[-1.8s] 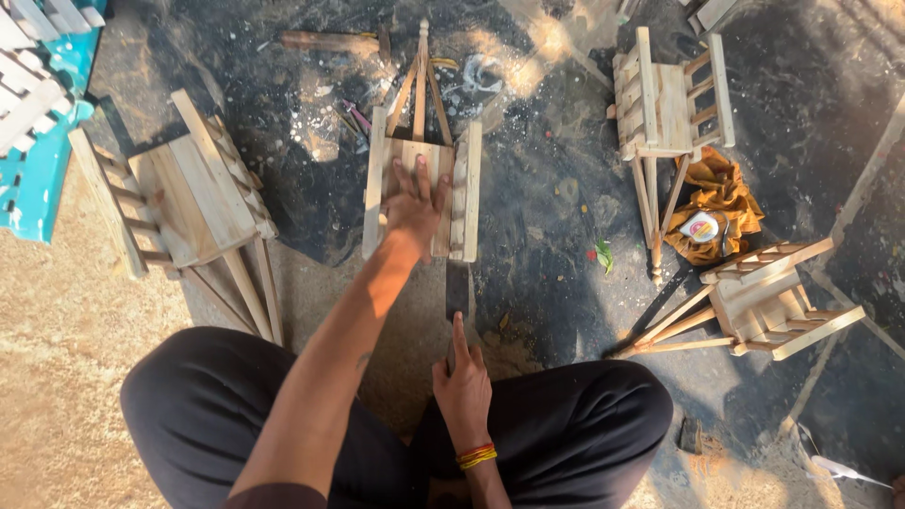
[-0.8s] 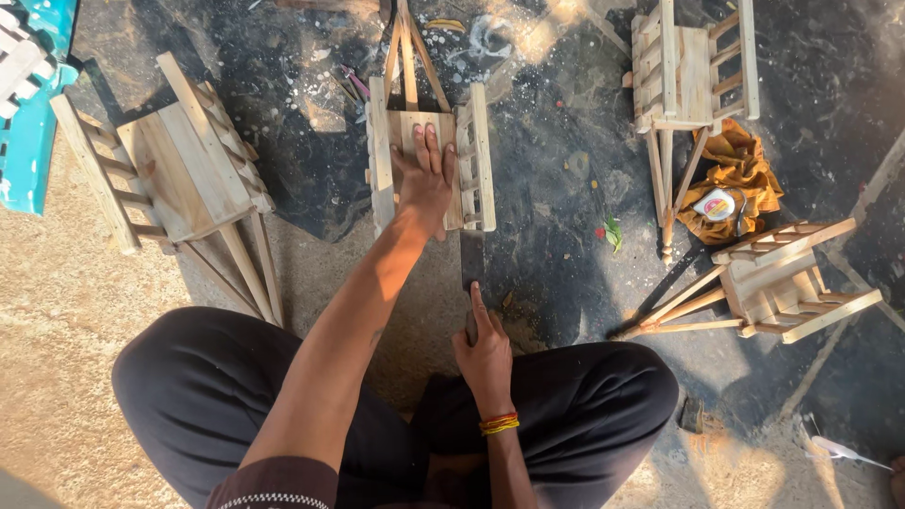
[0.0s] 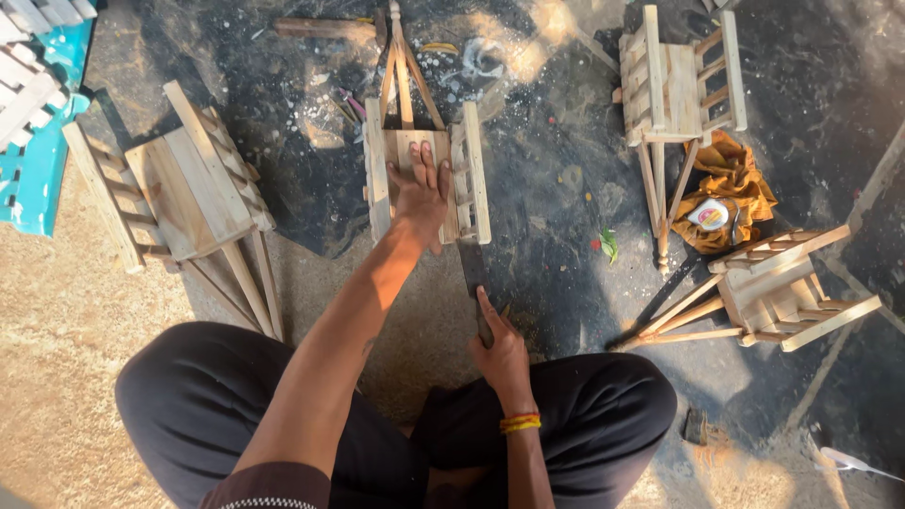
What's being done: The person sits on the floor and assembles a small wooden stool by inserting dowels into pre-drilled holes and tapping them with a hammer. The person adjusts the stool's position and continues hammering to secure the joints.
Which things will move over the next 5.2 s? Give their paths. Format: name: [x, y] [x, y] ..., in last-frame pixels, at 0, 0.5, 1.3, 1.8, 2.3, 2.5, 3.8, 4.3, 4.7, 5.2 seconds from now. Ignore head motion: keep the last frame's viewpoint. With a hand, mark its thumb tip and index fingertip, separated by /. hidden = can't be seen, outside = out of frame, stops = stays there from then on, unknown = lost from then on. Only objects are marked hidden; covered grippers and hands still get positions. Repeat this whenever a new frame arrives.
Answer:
small wooden toy cart: [421, 173] [421, 172] [426, 164] [427, 158] [391, 160] [388, 158] [450, 245] [464, 297] [464, 292] [457, 291]
flat metal file with wooden handle: [477, 286] [483, 292] [488, 289] [507, 290] [493, 286] [500, 295] [517, 334] stops
folded piece of sandpaper: [696, 426] [696, 426] [696, 426] [696, 426] [696, 426] [696, 426] [558, 329] [530, 333] [508, 337] [480, 341]
left hand: [433, 254]/[442, 159] [432, 256]/[441, 161] [435, 234]/[445, 157] [421, 253]/[394, 249] [362, 223]/[363, 220] [354, 221]/[356, 215] [437, 276]/[414, 238] [427, 289]/[404, 271] [435, 254]/[424, 238] [431, 270]/[409, 244]
right hand: [477, 338]/[481, 287] [493, 334]/[491, 286] [489, 330]/[497, 285] [496, 305]/[528, 278] [468, 305]/[499, 279] [479, 310]/[502, 287] [579, 315]/[572, 298] [459, 289]/[456, 262] [446, 304]/[445, 275] [497, 332]/[484, 311]

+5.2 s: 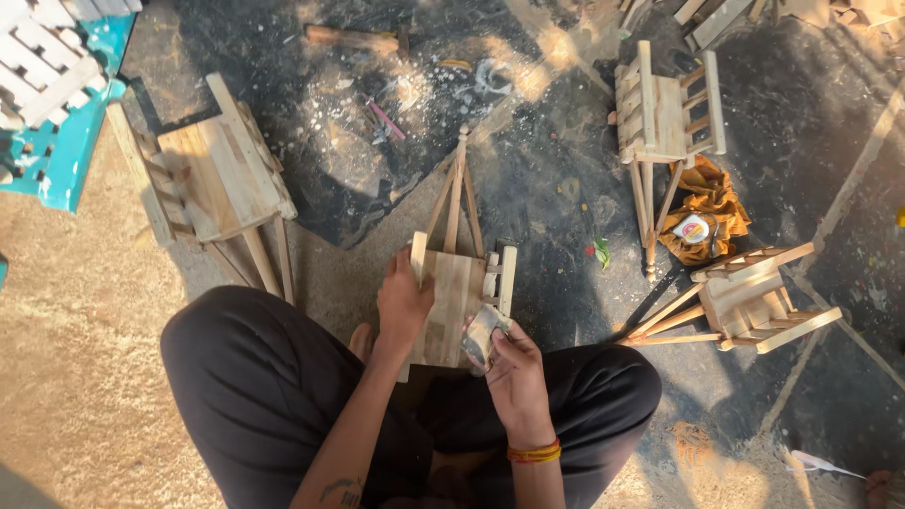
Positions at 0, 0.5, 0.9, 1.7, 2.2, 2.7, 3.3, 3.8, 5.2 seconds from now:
small wooden toy cart: [455, 294] [446, 256] [403, 178] [416, 182] [420, 156] [431, 156] [460, 233] [472, 256] [488, 262]
folded piece of sandpaper: [484, 334] [518, 356] [474, 339] [482, 324] [497, 274] [510, 275] [530, 298] [521, 307] [512, 311]
left hand: [431, 273]/[410, 248] [443, 219]/[451, 185] [431, 157]/[453, 166] [417, 250]/[415, 219] [410, 274]/[382, 257] [448, 240]/[441, 252] [451, 323]/[447, 320] [471, 370]/[466, 395] [493, 379]/[485, 405]
right hand: [496, 332]/[483, 311] [510, 340]/[509, 338] [469, 337]/[473, 330] [473, 326]/[482, 312] [490, 262]/[499, 256] [505, 256]/[511, 252] [525, 280]/[524, 281] [515, 294]/[521, 303] [531, 325]/[525, 297]

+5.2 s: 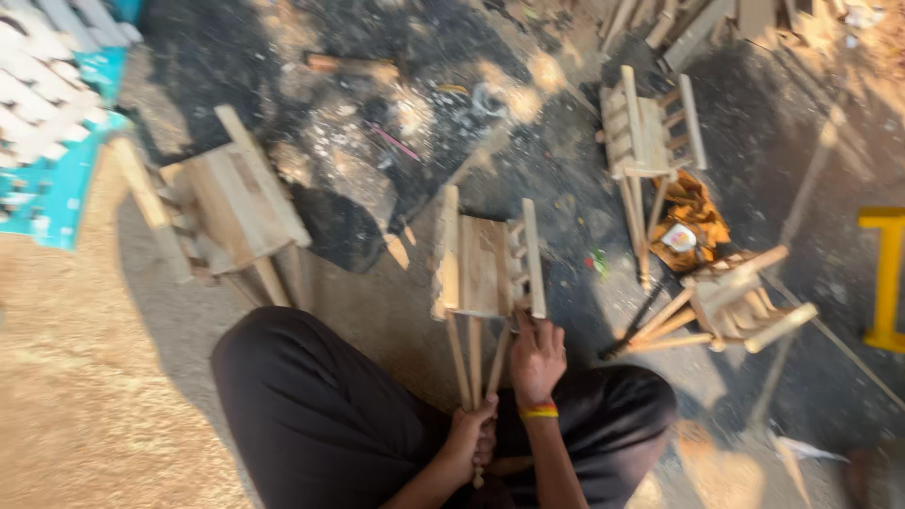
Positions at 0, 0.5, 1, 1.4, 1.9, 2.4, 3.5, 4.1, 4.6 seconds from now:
folded piece of sandpaper: [518, 324] hidden hidden hidden hidden hidden [529, 302] hidden hidden
left hand: [495, 391]/[488, 417] [501, 360]/[496, 385] [517, 335]/[514, 358] [518, 336]/[516, 360] [511, 336]/[511, 358] [487, 356]/[488, 377] [497, 381]/[493, 407] [500, 354]/[498, 372] [501, 357]/[499, 370]
right hand: [531, 335]/[524, 309] [515, 333]/[516, 311] [511, 323]/[514, 308] [505, 317]/[508, 298] [514, 330]/[516, 317] [513, 328]/[512, 307] [538, 328]/[530, 306] [519, 324]/[519, 302] [519, 329]/[516, 304]

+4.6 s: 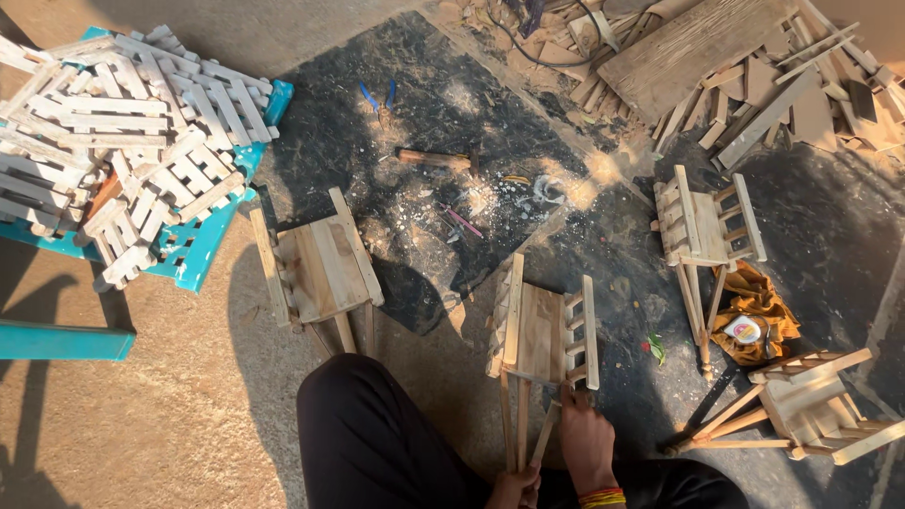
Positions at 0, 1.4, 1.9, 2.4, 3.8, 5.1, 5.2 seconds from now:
folded piece of sandpaper: hidden [504, 380] [513, 367] [510, 373] [502, 378] [525, 408] [522, 408]
left hand: [550, 442]/[548, 457] [524, 491]/[512, 500] [528, 487]/[525, 498] [528, 486]/[525, 498] [523, 485]/[521, 500] [533, 483]/[532, 497] [531, 484]/[529, 497]
right hand: [570, 413]/[567, 386] [500, 370]/[517, 377] [509, 365]/[527, 367] [504, 372]/[525, 367] [500, 390]/[499, 371] [542, 392]/[524, 388] [535, 385]/[521, 385]

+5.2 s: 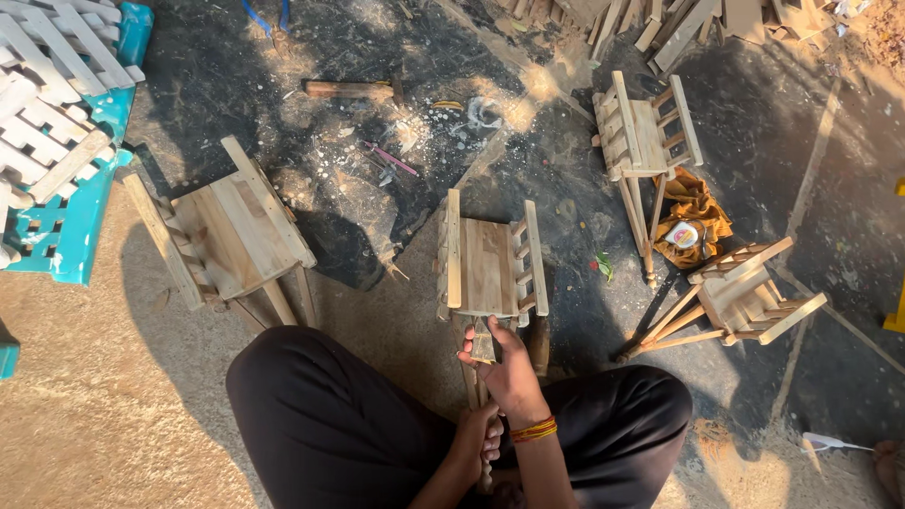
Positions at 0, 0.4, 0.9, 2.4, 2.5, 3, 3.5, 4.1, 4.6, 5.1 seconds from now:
folded piece of sandpaper: [482, 342] [468, 326] [466, 319] [459, 313] [455, 317] [466, 302] [461, 315] [456, 312] [460, 311] [477, 295]
right hand: [492, 319]/[479, 321] [461, 322]/[469, 317] [466, 337]/[458, 318] [469, 330]/[457, 315] [468, 333]/[456, 313] [473, 333]/[457, 308] [467, 331]/[454, 315] [471, 326]/[456, 306] [460, 329]/[454, 311] [473, 313]/[468, 297]

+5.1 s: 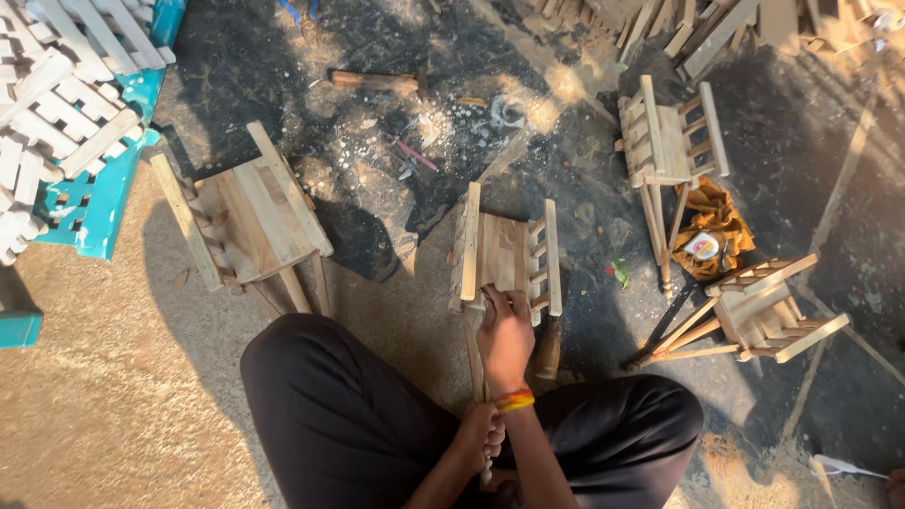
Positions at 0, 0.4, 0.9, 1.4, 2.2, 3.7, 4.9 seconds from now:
folded piece of sandpaper: [489, 294] [481, 298] [479, 311] [478, 325] [467, 319] hidden hidden
left hand: [498, 392]/[496, 409] [495, 381]/[499, 411] [485, 399]/[484, 414] [490, 397]/[483, 414] [497, 407]/[494, 423] [498, 398]/[495, 415] [498, 411]/[493, 418]
right hand: [484, 311]/[479, 296] [476, 322]/[477, 295] [466, 323]/[459, 301] [479, 341]/[468, 320] [473, 333]/[466, 315] [468, 310]/[473, 301] [476, 312]/[476, 300]

